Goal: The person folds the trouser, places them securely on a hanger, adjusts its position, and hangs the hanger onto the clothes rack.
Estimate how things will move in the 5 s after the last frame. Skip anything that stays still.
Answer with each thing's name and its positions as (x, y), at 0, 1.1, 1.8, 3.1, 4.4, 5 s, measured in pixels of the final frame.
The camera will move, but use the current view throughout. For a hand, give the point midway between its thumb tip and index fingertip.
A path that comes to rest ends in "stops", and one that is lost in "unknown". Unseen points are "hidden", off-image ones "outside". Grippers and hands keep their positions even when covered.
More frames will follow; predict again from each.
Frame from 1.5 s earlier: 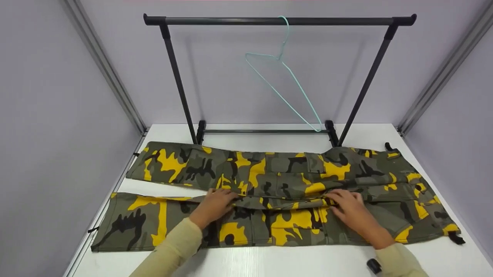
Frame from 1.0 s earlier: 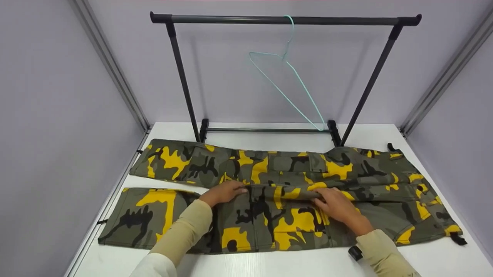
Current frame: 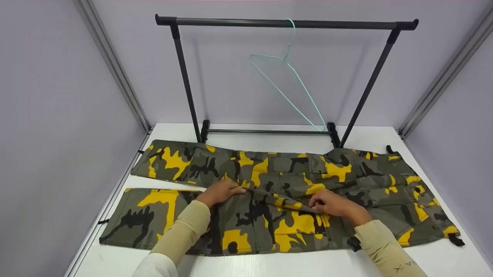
left hand: (238, 195) (201, 195) (177, 180) (169, 185) stops
right hand: (310, 206) (311, 184) (314, 187) (317, 186) (417, 208) (417, 212)

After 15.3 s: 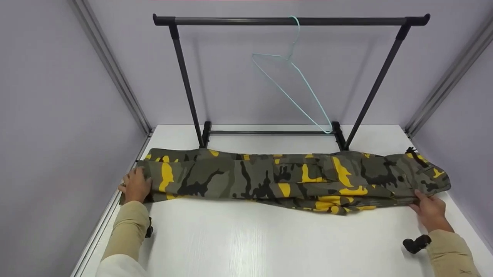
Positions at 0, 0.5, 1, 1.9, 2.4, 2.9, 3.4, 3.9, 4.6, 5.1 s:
yellow and green camouflage trousers: (287, 180) (287, 180) (287, 180) (288, 181) (288, 182) (289, 183) (289, 189) stops
left hand: (148, 172) (185, 163) (182, 149) (142, 174) (141, 179) (140, 171) (127, 175) (125, 193) (208, 172) (207, 166)
right hand: (415, 190) (417, 194) (416, 195) (417, 193) (417, 193) (420, 186) (432, 189) (437, 197) (347, 179) (344, 172)

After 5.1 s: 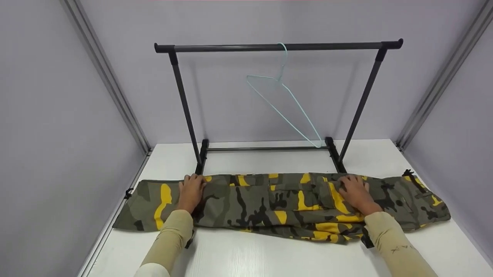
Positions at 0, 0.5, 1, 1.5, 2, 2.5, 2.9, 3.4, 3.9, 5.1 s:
yellow and green camouflage trousers: (283, 205) (282, 205) (282, 205) (282, 206) (283, 206) (283, 206) (283, 206) (287, 207) (296, 207) (310, 205)
left hand: (205, 183) (203, 180) (189, 189) (139, 211) (114, 217) (115, 217) (124, 211) (148, 186) (202, 184) (260, 216)

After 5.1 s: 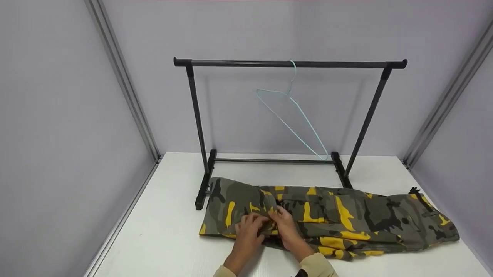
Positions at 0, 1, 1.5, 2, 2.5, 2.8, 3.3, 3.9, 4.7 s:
yellow and green camouflage trousers: (316, 218) (325, 218) (328, 218) (331, 217) (338, 215) (340, 215) (339, 220) (315, 223) (310, 225)
left hand: (266, 227) (237, 216) (231, 215) (238, 213) (250, 218) (254, 218) (254, 210) (224, 207) (217, 218)
right hand: (270, 207) (318, 188) (326, 188) (343, 184) (366, 181) (374, 182) (373, 203) (343, 214) (331, 211)

